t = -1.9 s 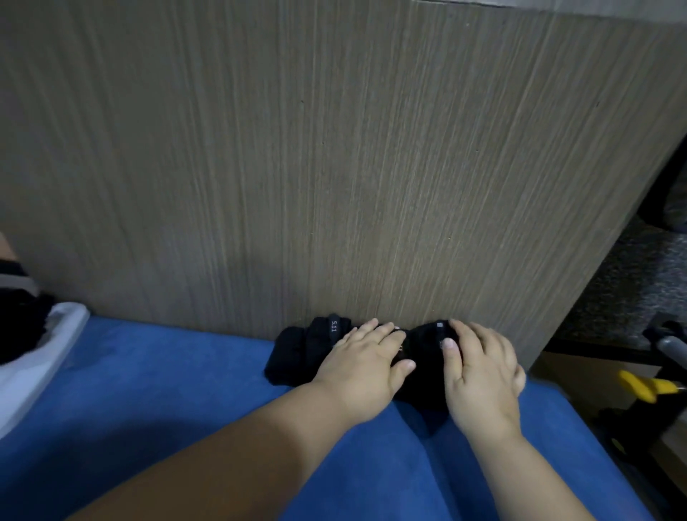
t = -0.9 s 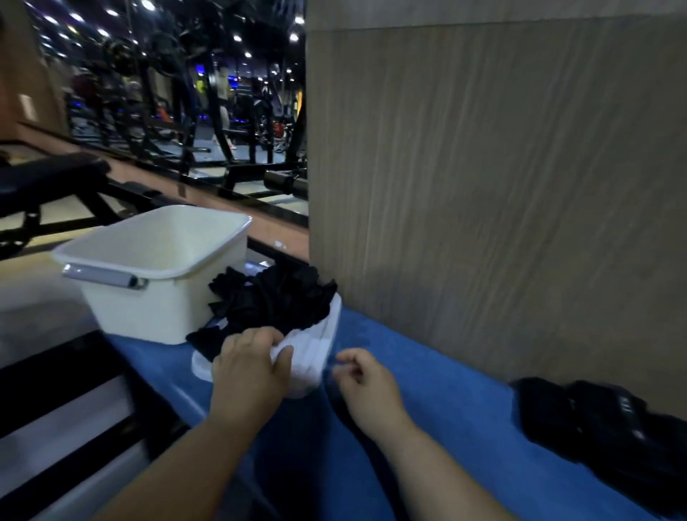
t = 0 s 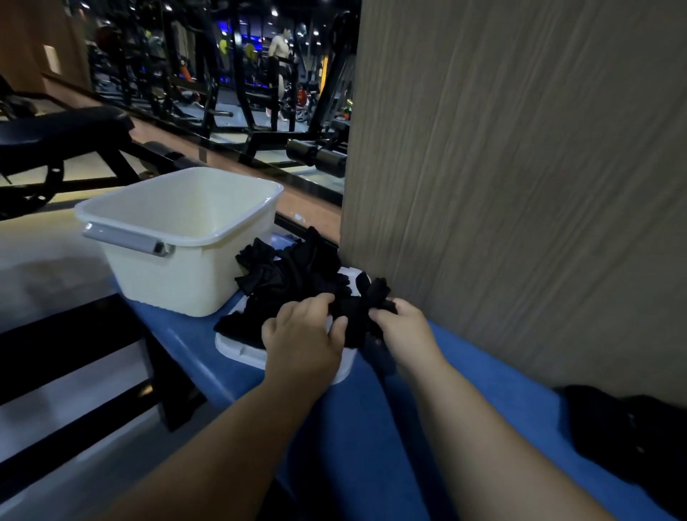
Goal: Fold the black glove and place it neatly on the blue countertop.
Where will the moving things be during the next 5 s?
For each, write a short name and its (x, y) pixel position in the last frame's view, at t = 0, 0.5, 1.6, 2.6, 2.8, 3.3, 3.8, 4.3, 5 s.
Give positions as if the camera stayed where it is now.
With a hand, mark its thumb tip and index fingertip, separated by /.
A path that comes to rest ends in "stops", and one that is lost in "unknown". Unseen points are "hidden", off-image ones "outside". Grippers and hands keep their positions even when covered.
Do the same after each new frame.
black fingerless glove: (363, 309) (482, 423) (530, 476) (562, 501) outside outside outside outside outside
left hand: (339, 310)/(329, 286) (492, 424)/(493, 409) (530, 490)/(539, 466) (563, 499)/(560, 492) outside outside outside outside outside
right hand: (371, 312)/(365, 313) (496, 406)/(478, 397) (559, 504)/(556, 479) (600, 511)/outside outside outside outside outside outside

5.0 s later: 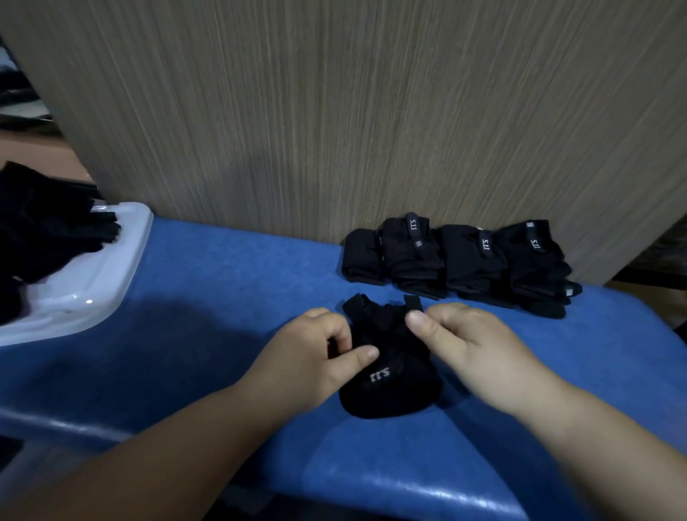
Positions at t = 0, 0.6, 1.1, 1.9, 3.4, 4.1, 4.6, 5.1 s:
black fingerless glove: (389, 360) (397, 365) (353, 357) (370, 353) (387, 366) (390, 365) (396, 370) (388, 377)
left hand: (374, 350)/(344, 355) (375, 370)/(372, 354) (370, 301)/(375, 311) (361, 306)/(380, 306) (361, 362)/(378, 330) (373, 359)/(372, 325) (397, 397)/(402, 367) (399, 379)/(371, 383)
right hand: (402, 319)/(434, 346) (400, 379)/(416, 321) (386, 367)/(375, 289) (395, 327)/(419, 312) (412, 322)/(411, 316) (416, 338)/(434, 311) (421, 364)/(416, 320) (398, 369)/(401, 339)

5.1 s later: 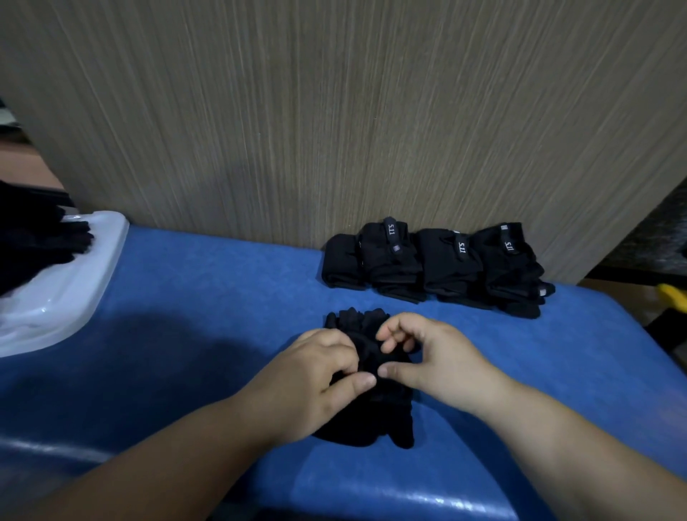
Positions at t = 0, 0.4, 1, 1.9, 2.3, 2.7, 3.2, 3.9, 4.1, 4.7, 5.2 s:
black fingerless glove: (371, 381) (372, 378) (369, 380) (417, 381) (428, 345) stops
black fingerless glove: outside outside outside outside outside (13, 311) (55, 311) (267, 317) (329, 319) (332, 331) (339, 334)
left hand: (375, 384)/(349, 389) (367, 387)/(385, 346) (367, 385)/(376, 344) (368, 352)/(367, 310) (80, 298)/(85, 301) outside outside (220, 308)/(215, 317) (314, 358)/(307, 324) (325, 324)/(310, 315) (317, 329)/(312, 315)
right hand: (377, 373)/(379, 343) (374, 369)/(373, 315) (375, 363)/(366, 317) (398, 329)/(381, 307) (167, 319)/(157, 315) outside outside (234, 322)/(249, 317) (320, 354)/(331, 339) (349, 339)/(349, 313) (344, 370)/(368, 339)

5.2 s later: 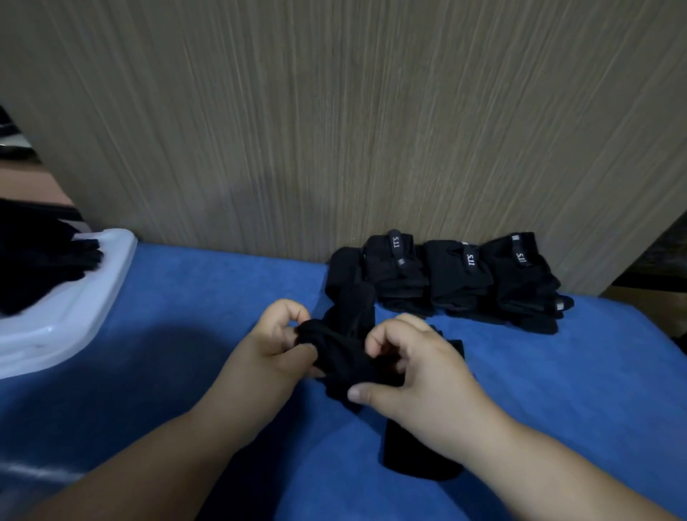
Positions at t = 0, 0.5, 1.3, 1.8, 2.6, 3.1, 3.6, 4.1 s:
black fingerless glove: (346, 349) (348, 357) (326, 374) (339, 357) (311, 381) (325, 366) (322, 368) (318, 396)
left hand: (316, 349)/(311, 335) (329, 364)/(337, 366) (289, 355)/(283, 358) (309, 352)/(281, 367) (321, 359)/(325, 362) (313, 380)/(331, 339) (303, 338)/(308, 331) (309, 367)/(293, 319)
right hand: (345, 394)/(369, 361) (354, 363)/(389, 367) (344, 425)/(330, 391) (339, 374)/(376, 369) (339, 414)/(324, 397) (347, 350)/(367, 315) (349, 353)/(334, 324) (327, 388)/(325, 348)

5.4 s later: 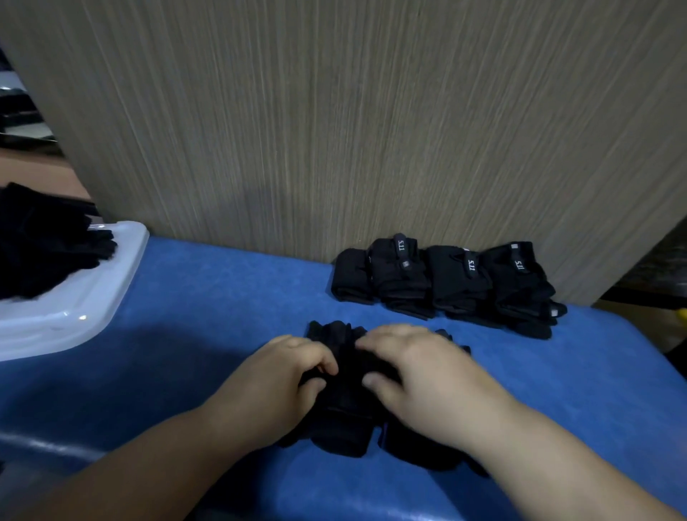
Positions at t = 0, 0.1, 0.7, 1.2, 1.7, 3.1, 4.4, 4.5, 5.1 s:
black fingerless glove: (421, 438) (421, 438) (440, 400) (443, 395) (390, 389) (368, 369) (357, 371) (355, 372) (352, 381)
black fingerless glove: (341, 389) (343, 388) (354, 381) (359, 381) (340, 390) (337, 408) (342, 406) (341, 407) (343, 416)
left hand: (326, 377)/(342, 370) (326, 376)/(343, 368) (334, 378)/(349, 370) (348, 378)/(357, 370) (347, 352)/(351, 370) (336, 352)/(327, 337) (338, 325)/(329, 360) (336, 328)/(324, 346) (342, 345)/(357, 321)
right hand: (358, 370)/(345, 330) (401, 339)/(397, 317) (460, 388)/(479, 392) (438, 369)/(463, 358) (353, 341)/(379, 304) (386, 351)/(404, 321) (371, 364)/(384, 307) (371, 364)/(377, 311) (360, 385)/(355, 329)

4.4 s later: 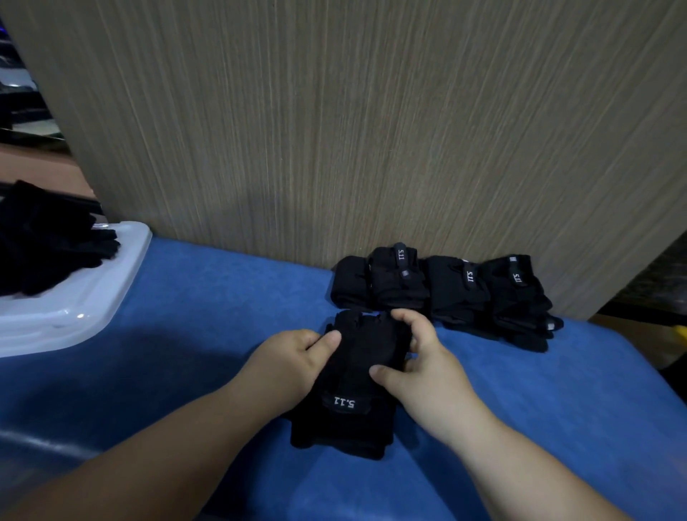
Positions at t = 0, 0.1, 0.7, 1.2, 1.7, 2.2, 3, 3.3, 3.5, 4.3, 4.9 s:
black fingerless glove: (354, 378) (352, 379) (349, 389) (346, 384) (347, 384) (367, 360) (362, 363) (364, 371) (366, 374) (353, 379) (349, 364)
black fingerless glove: (338, 414) (337, 414) (339, 423) (338, 421) (341, 420) (358, 354) (361, 371) (361, 377) (364, 381) (350, 384) (346, 370)
left hand: (336, 332)/(326, 366) (334, 335)/(322, 353) (340, 352)/(355, 329) (323, 363)/(345, 333) (291, 406)/(329, 382) (320, 408)/(337, 356) (340, 343)/(343, 327) (336, 333)/(333, 301) (346, 335)/(345, 310) (331, 348)/(334, 321) (342, 348)/(318, 354)
right hand: (368, 372)/(382, 315) (368, 372)/(376, 319) (356, 393)/(353, 337) (375, 395)/(364, 339) (388, 436)/(347, 382) (389, 362)/(372, 355) (381, 349)/(387, 322) (383, 354)/(386, 330) (386, 366)/(390, 317) (368, 377)/(371, 326) (343, 374)/(358, 362)

